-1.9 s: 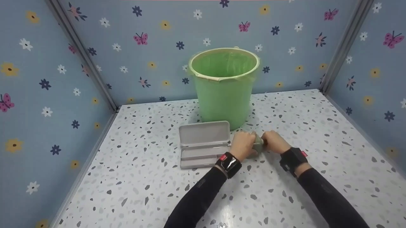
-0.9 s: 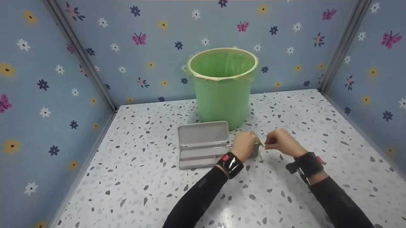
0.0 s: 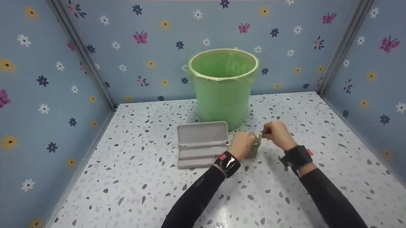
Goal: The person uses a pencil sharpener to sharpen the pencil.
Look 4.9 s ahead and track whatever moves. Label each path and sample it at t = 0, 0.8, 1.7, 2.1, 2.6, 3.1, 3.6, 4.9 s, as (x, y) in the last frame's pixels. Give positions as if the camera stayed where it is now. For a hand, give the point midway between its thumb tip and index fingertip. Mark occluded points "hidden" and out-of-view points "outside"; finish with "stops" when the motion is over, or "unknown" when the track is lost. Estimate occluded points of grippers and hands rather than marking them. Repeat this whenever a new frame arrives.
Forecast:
right hand: (257, 133) (255, 132) (257, 143) (255, 147) (258, 152) (260, 148) (259, 143) (256, 140)

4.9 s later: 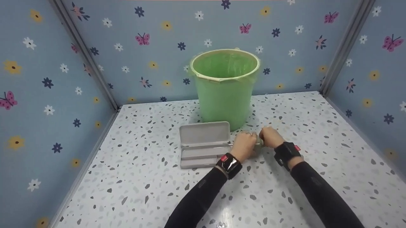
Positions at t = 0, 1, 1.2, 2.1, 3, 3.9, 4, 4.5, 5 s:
right hand: (258, 140) (261, 149) (261, 148) (260, 131) (260, 144) (263, 147) (262, 145) (260, 132) (258, 132)

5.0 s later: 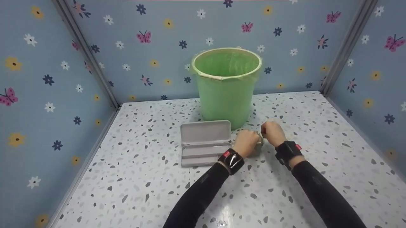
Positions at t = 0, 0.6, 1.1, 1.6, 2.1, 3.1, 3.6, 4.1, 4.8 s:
right hand: (259, 131) (261, 144) (261, 150) (263, 146) (263, 137) (260, 134) (260, 146) (262, 151) (263, 143)

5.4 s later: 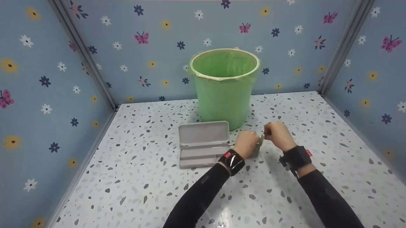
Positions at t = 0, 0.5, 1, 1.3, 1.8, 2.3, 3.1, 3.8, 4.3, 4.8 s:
right hand: (260, 134) (257, 130) (258, 137) (257, 143) (258, 150) (261, 151) (262, 138) (259, 129) (258, 135) (258, 142)

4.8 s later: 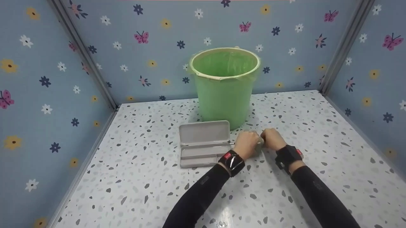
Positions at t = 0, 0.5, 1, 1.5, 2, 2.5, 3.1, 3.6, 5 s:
right hand: (258, 141) (260, 147) (262, 148) (263, 141) (261, 132) (259, 129) (259, 135) (259, 145) (262, 139)

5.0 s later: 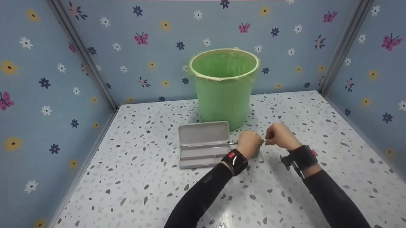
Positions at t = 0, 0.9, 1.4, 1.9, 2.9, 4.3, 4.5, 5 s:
right hand: (262, 139) (259, 130) (258, 132) (259, 137) (260, 149) (262, 138) (261, 133) (259, 129)

